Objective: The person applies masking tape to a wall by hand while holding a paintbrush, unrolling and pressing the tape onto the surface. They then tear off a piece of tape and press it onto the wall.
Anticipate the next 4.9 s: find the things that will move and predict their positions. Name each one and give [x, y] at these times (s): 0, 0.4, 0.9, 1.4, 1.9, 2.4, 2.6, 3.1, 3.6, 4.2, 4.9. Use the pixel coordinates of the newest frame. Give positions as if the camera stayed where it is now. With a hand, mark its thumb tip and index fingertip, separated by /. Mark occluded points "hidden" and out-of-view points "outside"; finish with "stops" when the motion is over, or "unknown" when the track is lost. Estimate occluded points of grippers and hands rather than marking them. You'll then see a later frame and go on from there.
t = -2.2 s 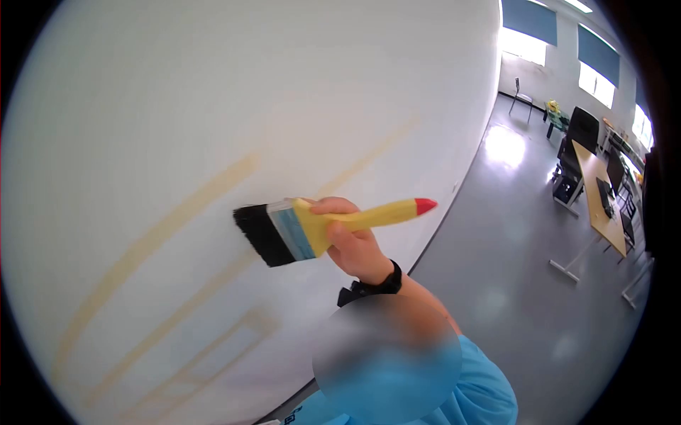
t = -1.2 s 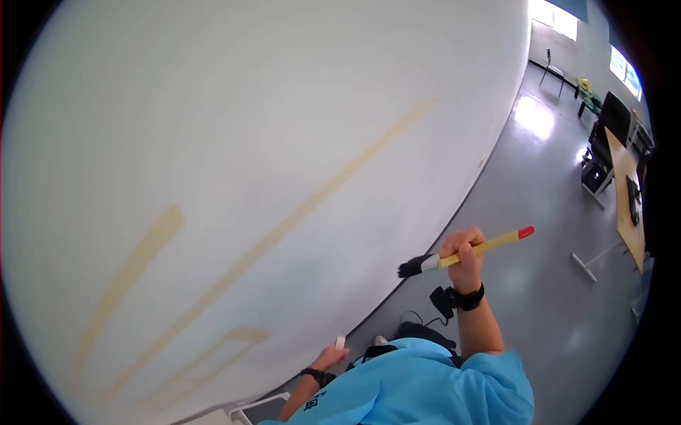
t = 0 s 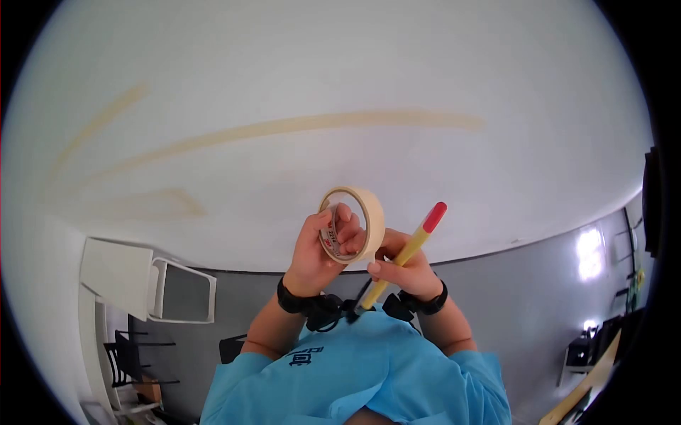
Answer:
yellow paintbrush with red tip: [394, 268] [427, 244] [424, 250] [414, 257] [393, 258] [359, 254] [382, 256] [466, 258] [478, 254] [478, 213] [509, 213]
roll of beige masking tape: [351, 224] [401, 208] [416, 203] [396, 201] [357, 213] [323, 212] [345, 208] [429, 213] [460, 192] [474, 159] [498, 164]
left hand: [325, 209]/[345, 218] [383, 233]/[372, 197] [401, 202]/[407, 196] [376, 182]/[372, 177] [334, 184]/[335, 180] [302, 184]/[301, 180] [316, 179]/[314, 175] [410, 190]/[400, 186] [455, 154]/[461, 150] [476, 123]/[486, 118] [487, 126]/[500, 121]
right hand: [369, 268]/[355, 245] [400, 232]/[391, 223] [404, 236]/[405, 218] [392, 239]/[390, 227] [364, 244]/[357, 230] [332, 247]/[333, 234] [348, 246]/[351, 230] [428, 252]/[437, 240] [452, 249]/[458, 218] [459, 203]/[465, 182] [495, 202]/[489, 181]

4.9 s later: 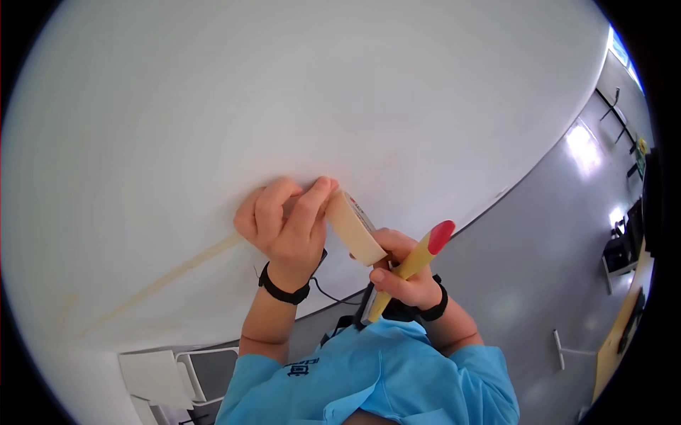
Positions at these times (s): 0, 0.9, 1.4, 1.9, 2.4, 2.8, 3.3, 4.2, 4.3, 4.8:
yellow paintbrush with red tip: [401, 275] [397, 284] [394, 283] [391, 296] [392, 301] [395, 297] [388, 296] [377, 301] [378, 306] [362, 329]
roll of beige masking tape: [355, 227] [368, 234] [376, 233] [379, 245] [377, 265] [385, 271] [377, 273] [356, 272] [351, 273] [335, 292]
left hand: [320, 184]/[323, 179] [341, 194]/[349, 189] [355, 195]/[362, 194] [368, 207]/[374, 209] [368, 243]/[368, 251] [381, 299]/[381, 308] [373, 306]/[369, 313] [331, 289]/[327, 293] [315, 282]/[312, 286] [298, 287]/[300, 297]
right hand: [371, 274]/[360, 245] [374, 281]/[370, 262] [373, 276]/[374, 260] [376, 284]/[374, 273] [375, 299]/[375, 281] [370, 295]/[368, 273] [368, 286]/[361, 273] [363, 292]/[356, 280] [361, 295]/[352, 285] [340, 321]/[333, 307]

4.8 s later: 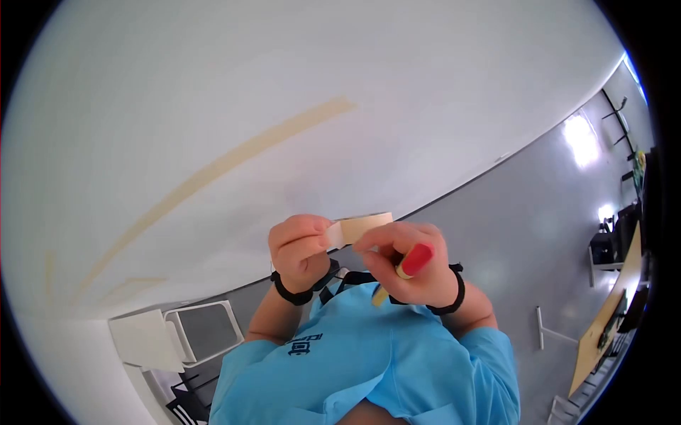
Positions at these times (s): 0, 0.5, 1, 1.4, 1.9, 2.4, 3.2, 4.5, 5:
yellow paintbrush with red tip: [398, 275] [388, 253] [394, 245] [395, 246] [399, 248] [397, 249] [395, 245] [395, 264] [398, 262]
roll of beige masking tape: [365, 228] [358, 231] [364, 229] [370, 231] [373, 237] [367, 247] [366, 242] [372, 234] [365, 229]
left hand: [317, 224]/[321, 235] [331, 226]/[330, 228] [343, 229]/[345, 222] [352, 231]/[350, 221] [356, 239]/[349, 225] [354, 243]/[347, 232] [353, 243]/[345, 235] [347, 236]/[339, 229] [343, 231]/[333, 225]
right hand: [369, 266]/[365, 247] [362, 242]/[365, 219] [368, 231]/[368, 223] [370, 232]/[375, 222] [376, 235]/[376, 234] [376, 241]/[377, 236] [374, 238]/[376, 232] [375, 254]/[369, 240] [377, 250]/[370, 230]

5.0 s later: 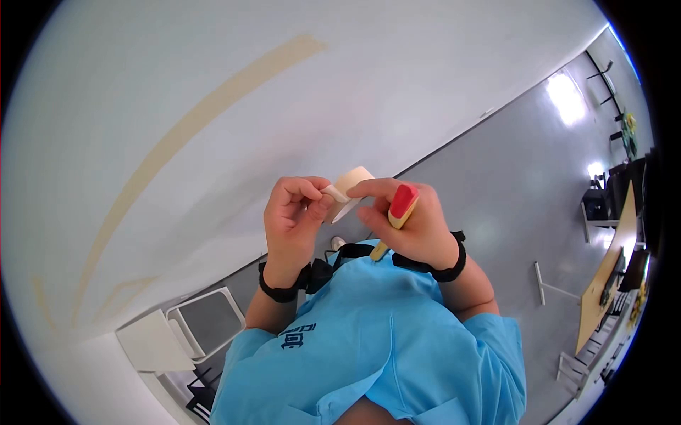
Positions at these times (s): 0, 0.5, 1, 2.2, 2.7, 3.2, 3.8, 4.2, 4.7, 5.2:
yellow paintbrush with red tip: [394, 224] [383, 226] [381, 228] [386, 230] [357, 238] [367, 239] [360, 225] [358, 220] [357, 221] [364, 234]
roll of beige masking tape: [351, 191] [352, 185] [346, 182] [332, 185] [326, 191] [336, 190] [328, 182] [332, 177] [336, 183] [329, 190]
left hand: [327, 196]/[315, 190] [326, 192]/[315, 185] [322, 192]/[311, 186] [291, 193]/[283, 183] [287, 207]/[273, 208] [293, 212]/[278, 214] [309, 210]/[294, 216] [308, 207]/[293, 215] [302, 205]/[290, 214] [298, 215]/[283, 228]
right hand: [367, 213]/[358, 191] [358, 212]/[348, 191] [361, 215]/[356, 206] [362, 215]/[360, 200] [338, 226]/[329, 193] [347, 223]/[336, 195] [344, 216]/[338, 186] [345, 212]/[338, 182] [343, 217]/[331, 198] [344, 217]/[329, 195]

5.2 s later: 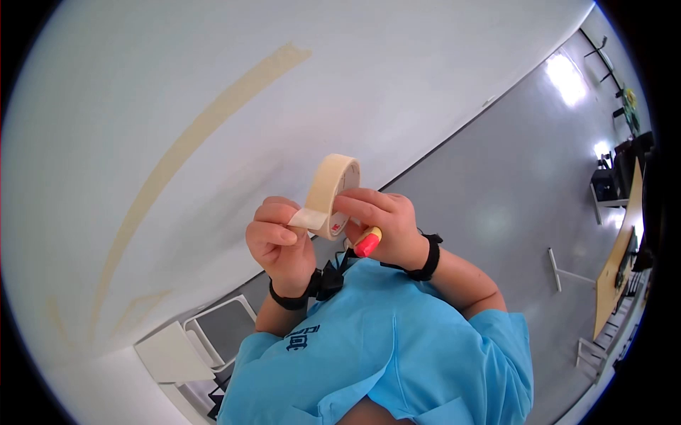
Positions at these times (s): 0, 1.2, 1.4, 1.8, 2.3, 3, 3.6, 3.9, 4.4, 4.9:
yellow paintbrush with red tip: [371, 236] [394, 237] [398, 231] [418, 222] [434, 231] [439, 246] [423, 238] [423, 240] [426, 238] [437, 241]
roll of beige masking tape: [332, 195] [347, 202] [344, 199] [360, 182] [381, 180] [405, 180] [400, 184] [403, 185] [411, 179] [414, 181]
left hand: [302, 223]/[288, 237] [327, 212]/[320, 188] [354, 218]/[359, 200] [364, 221]/[363, 206] [374, 220]/[367, 201] [381, 211]/[378, 193] [385, 211]/[379, 194] [390, 213]/[383, 199] [390, 207]/[390, 189] [393, 212]/[394, 193]
right hand: [350, 220]/[333, 200] [369, 220]/[361, 218] [369, 218]/[364, 215] [387, 220]/[381, 212] [402, 224]/[401, 212] [411, 228]/[412, 214] [405, 230]/[407, 206] [406, 232]/[406, 207] [403, 229]/[409, 203] [409, 230]/[414, 206]

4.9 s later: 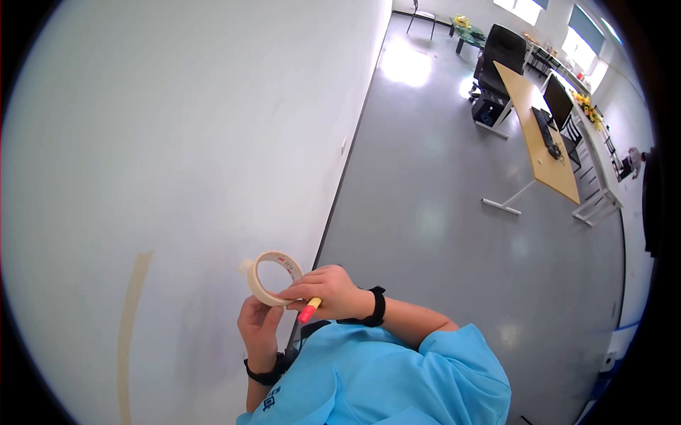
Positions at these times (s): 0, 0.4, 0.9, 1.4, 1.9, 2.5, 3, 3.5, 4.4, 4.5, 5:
yellow paintbrush with red tip: [315, 302] [320, 303] [323, 303] [326, 311] [312, 318] [295, 326] [274, 338] [253, 342] [242, 337] [247, 342] [239, 343]
roll of beige masking tape: [276, 278] [278, 280] [277, 281] [279, 287] [265, 307] [249, 331] [223, 350] [190, 349] [182, 341] [188, 348] [183, 344]
left hand: [278, 303]/[271, 292] [283, 306]/[277, 296] [289, 306]/[281, 297] [258, 314]/[253, 290] [246, 314]/[237, 301] [227, 335]/[219, 332] [197, 352]/[186, 354] [155, 337]/[145, 343] [149, 332]/[144, 341] [153, 335]/[148, 346] [147, 333]/[143, 343]
right hand: [293, 307]/[282, 293] [296, 306]/[289, 295] [298, 307]/[290, 296] [295, 308]/[288, 304] [291, 318]/[280, 319] [277, 340]/[266, 337] [259, 357]/[247, 350] [246, 366]/[212, 350] [233, 358]/[205, 342] [240, 362]/[209, 348] [228, 361]/[200, 342]

